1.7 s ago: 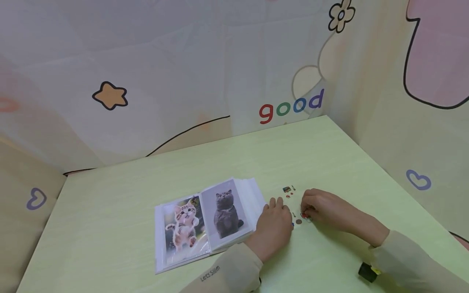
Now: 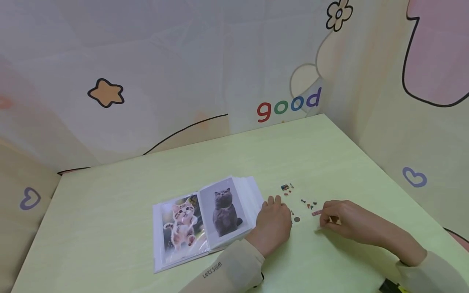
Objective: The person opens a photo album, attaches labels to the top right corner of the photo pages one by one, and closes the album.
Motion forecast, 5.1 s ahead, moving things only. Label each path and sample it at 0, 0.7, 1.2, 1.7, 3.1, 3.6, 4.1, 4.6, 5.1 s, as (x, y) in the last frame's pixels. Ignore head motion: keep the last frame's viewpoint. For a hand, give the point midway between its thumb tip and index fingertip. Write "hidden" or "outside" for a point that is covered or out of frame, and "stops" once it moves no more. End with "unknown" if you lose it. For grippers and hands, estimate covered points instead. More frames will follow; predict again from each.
small red cartoon sticker: (320, 228) (321, 231) (321, 230) (319, 218) (268, 198) (251, 195) (238, 187) (232, 186) (229, 185)
clear sticker sheet: (297, 205) (288, 210) stops
left hand: (283, 215) (282, 216) (286, 212) (285, 206) (229, 210) (231, 211) stops
right hand: (318, 221) (319, 218) (319, 219) (317, 212) (269, 193) (252, 189) (239, 181) (233, 180) (230, 179)

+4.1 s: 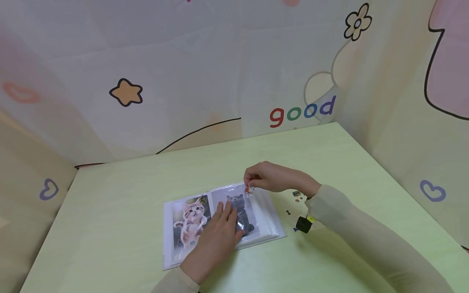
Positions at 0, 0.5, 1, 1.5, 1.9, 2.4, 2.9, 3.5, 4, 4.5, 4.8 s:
small red cartoon sticker: (249, 190) (242, 189) stops
right hand: (250, 185) (243, 183) (241, 182) (240, 185) (240, 185) (241, 185) (240, 186) (241, 177) (242, 183) (242, 199) (242, 202)

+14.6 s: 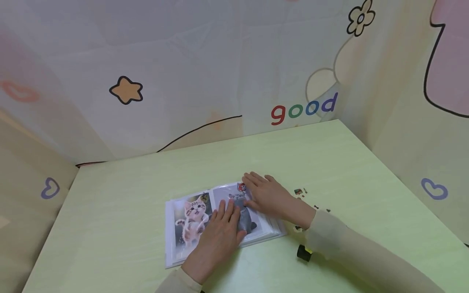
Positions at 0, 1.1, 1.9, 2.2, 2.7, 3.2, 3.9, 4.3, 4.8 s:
right hand: (246, 189) (246, 189) (246, 188) (249, 182) (254, 175) (258, 176) (259, 181) (255, 186) (255, 188)

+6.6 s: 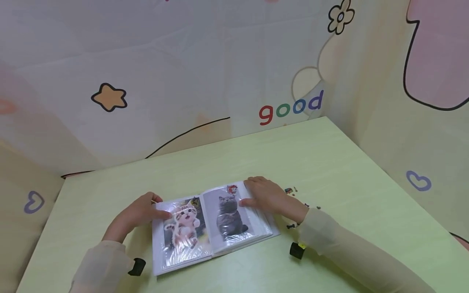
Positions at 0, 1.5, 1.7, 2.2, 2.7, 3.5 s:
white photo album with cat pictures: (210, 225) (229, 217) (234, 216) (237, 214) stops
left hand: (173, 205) (206, 172) (213, 173) (224, 188) (235, 214) (238, 219)
right hand: (244, 189) (241, 181) (241, 180) (242, 180) (241, 193) (244, 203)

